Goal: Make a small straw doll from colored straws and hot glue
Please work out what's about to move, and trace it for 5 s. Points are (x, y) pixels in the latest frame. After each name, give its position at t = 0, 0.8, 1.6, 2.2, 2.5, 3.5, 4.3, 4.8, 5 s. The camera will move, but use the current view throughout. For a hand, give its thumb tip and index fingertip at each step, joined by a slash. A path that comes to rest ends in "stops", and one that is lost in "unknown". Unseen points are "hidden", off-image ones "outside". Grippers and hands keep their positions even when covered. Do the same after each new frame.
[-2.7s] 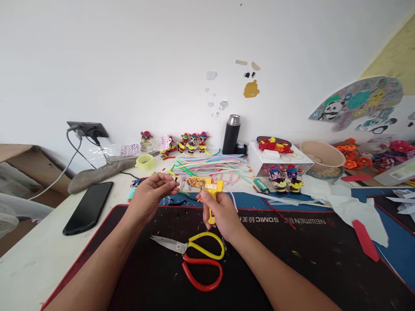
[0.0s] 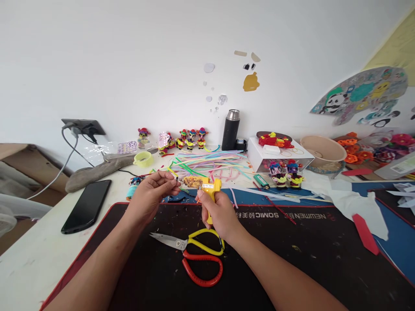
yellow hot glue gun: (206, 186) (207, 186) (206, 186) (206, 186) (207, 185) (205, 187) (230, 188) (252, 196) (252, 200)
right hand: (196, 188)/(197, 202) (197, 187)/(198, 200) (196, 188)/(199, 203) (197, 188)/(199, 204) (196, 188)/(199, 204) (196, 189)/(200, 205) (222, 193)/(226, 206) (253, 204)/(254, 197) (252, 209)/(253, 201)

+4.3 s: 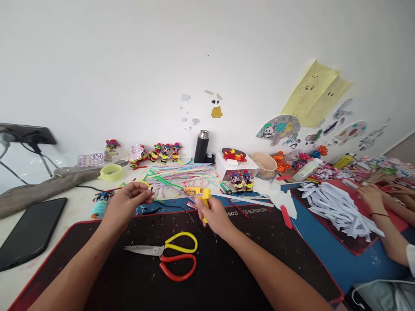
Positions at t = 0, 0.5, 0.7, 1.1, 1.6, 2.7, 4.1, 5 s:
yellow hot glue gun: (202, 194) (219, 200) (220, 204) (212, 210) stops
short yellow straw piece with dark tip: (147, 186) (146, 187) (147, 186) (146, 187) (147, 187) (148, 188) (159, 189) (162, 191)
left hand: (157, 190)/(148, 189) (156, 190)/(148, 189) (156, 191)/(147, 190) (154, 190)/(146, 189) (154, 190)/(148, 188) (154, 190)/(148, 188) (165, 194)/(158, 192) (167, 195)/(160, 193)
right hand: (196, 198)/(199, 209) (220, 206)/(220, 201) (219, 210)/(220, 204) (211, 208)/(211, 210) (166, 217)/(165, 217) (156, 221)/(157, 220) (165, 191)/(169, 195) (164, 191)/(169, 197)

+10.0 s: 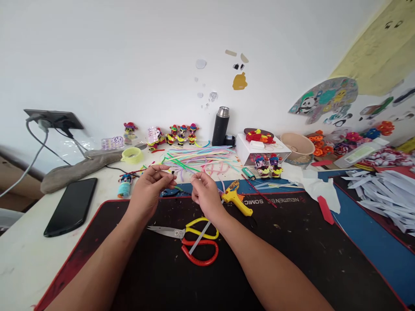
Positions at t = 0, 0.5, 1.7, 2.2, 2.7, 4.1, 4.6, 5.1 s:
short yellow straw piece with dark tip: (170, 173) (173, 174) (177, 176) (178, 177) (179, 177) stops
left hand: (176, 174)/(168, 169) (178, 176)/(171, 170) (182, 181)/(177, 173) stops
right hand: (190, 178)/(193, 181) (182, 183)/(186, 189) (182, 182)/(178, 179) (182, 182)/(178, 179) (183, 180)/(184, 182) (183, 181)/(186, 186) unknown

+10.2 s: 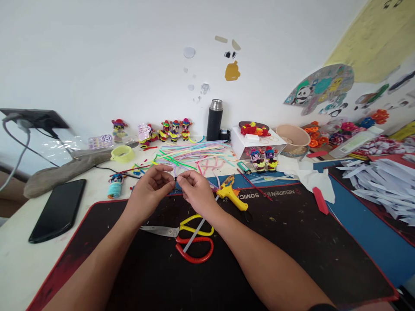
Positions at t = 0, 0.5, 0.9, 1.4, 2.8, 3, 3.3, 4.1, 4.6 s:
yellow hot glue gun: (230, 193) (230, 193) (230, 193) (230, 193) (230, 193) (230, 193) (225, 190) (230, 188) (232, 174)
short yellow straw piece with dark tip: (174, 177) (173, 177) (171, 177) (162, 170) (166, 172) (164, 171) stops
left hand: (177, 181)/(173, 170) (174, 180)/(170, 168) (172, 179)/(167, 168) (168, 174)/(159, 165) (173, 177)/(167, 167) stops
right hand: (175, 176)/(179, 181) (175, 176)/(178, 181) (174, 176)/(177, 180) (176, 174)/(181, 181) (175, 176)/(181, 184) (178, 184)/(184, 192) (209, 190)/(212, 190) (231, 195)/(232, 187) (235, 167)/(230, 184)

